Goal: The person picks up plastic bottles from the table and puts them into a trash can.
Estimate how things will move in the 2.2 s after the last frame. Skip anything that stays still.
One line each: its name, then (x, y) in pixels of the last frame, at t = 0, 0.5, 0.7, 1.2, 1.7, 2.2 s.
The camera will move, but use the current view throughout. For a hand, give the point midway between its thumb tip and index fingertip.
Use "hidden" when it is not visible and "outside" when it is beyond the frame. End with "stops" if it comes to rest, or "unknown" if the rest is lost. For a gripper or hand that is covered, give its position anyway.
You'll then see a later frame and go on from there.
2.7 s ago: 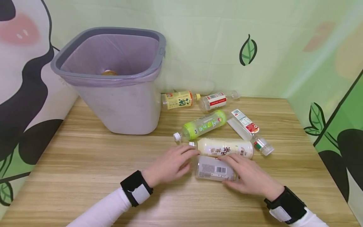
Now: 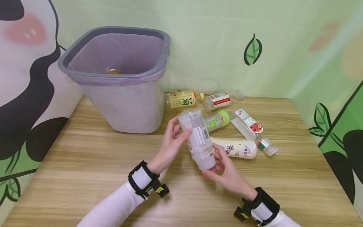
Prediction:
clear bottle with white label and pink cap: (198, 140) (196, 135) (192, 134) (184, 118) (176, 76) (131, 21)
left hand: (184, 121) (189, 128) (188, 127) (182, 116) (173, 82) (141, 23)
right hand: (202, 154) (198, 150) (194, 152) (199, 145) (190, 134) (188, 135)

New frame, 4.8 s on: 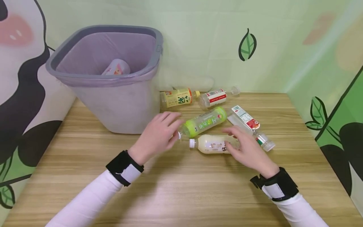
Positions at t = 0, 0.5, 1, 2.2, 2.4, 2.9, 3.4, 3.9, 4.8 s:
cream milk tea bottle: (221, 144) (221, 144) (221, 144) (217, 152) (214, 153) (206, 152) (196, 151) (193, 152) (188, 141)
left hand: (178, 125) (182, 138) (182, 140) (181, 143) (181, 141) (187, 138) (195, 145) (194, 149) (185, 139)
right hand: (218, 135) (226, 139) (228, 142) (223, 152) (222, 152) (214, 149) (205, 149) (204, 149) (213, 134)

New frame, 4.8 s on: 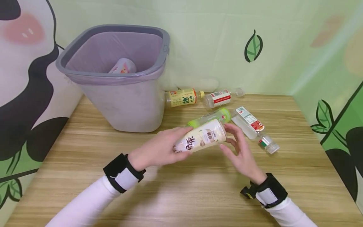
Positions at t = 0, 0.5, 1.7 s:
cream milk tea bottle: (193, 141) (179, 105) (103, 16)
left hand: (189, 138) (177, 108) (110, 16)
right hand: (217, 134) (213, 135) (206, 141)

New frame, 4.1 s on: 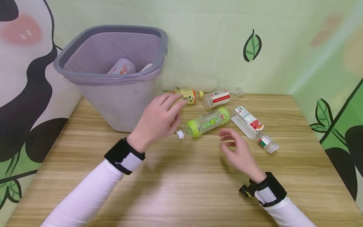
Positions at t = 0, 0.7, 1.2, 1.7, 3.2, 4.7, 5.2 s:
green-labeled bottle: (206, 123) (206, 123) (206, 123) (208, 121) (200, 130) (205, 133) (195, 114)
left hand: (180, 107) (189, 129) (203, 120) (208, 118) (197, 127) (203, 131) (192, 112)
right hand: (215, 136) (218, 133) (221, 123) (223, 123) (221, 121) (220, 116) (215, 120)

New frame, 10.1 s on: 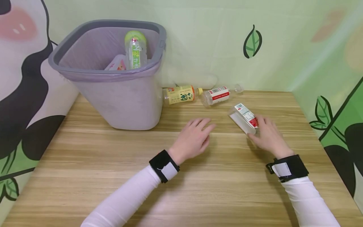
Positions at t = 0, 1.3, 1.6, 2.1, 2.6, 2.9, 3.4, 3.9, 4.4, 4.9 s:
clear square bottle with red and green labels: (248, 122) (239, 118) (230, 118) (214, 121) (210, 123) (205, 118) (205, 116) (203, 113) (200, 88) (180, 41)
left hand: (208, 129) (201, 126) (198, 119) (196, 112) (196, 112) (192, 108) (197, 109) (200, 108) (200, 87) (181, 35)
right hand: (244, 124) (236, 120) (227, 120) (216, 124) (212, 129) (207, 135) (203, 136) (211, 127) (212, 118) (207, 120)

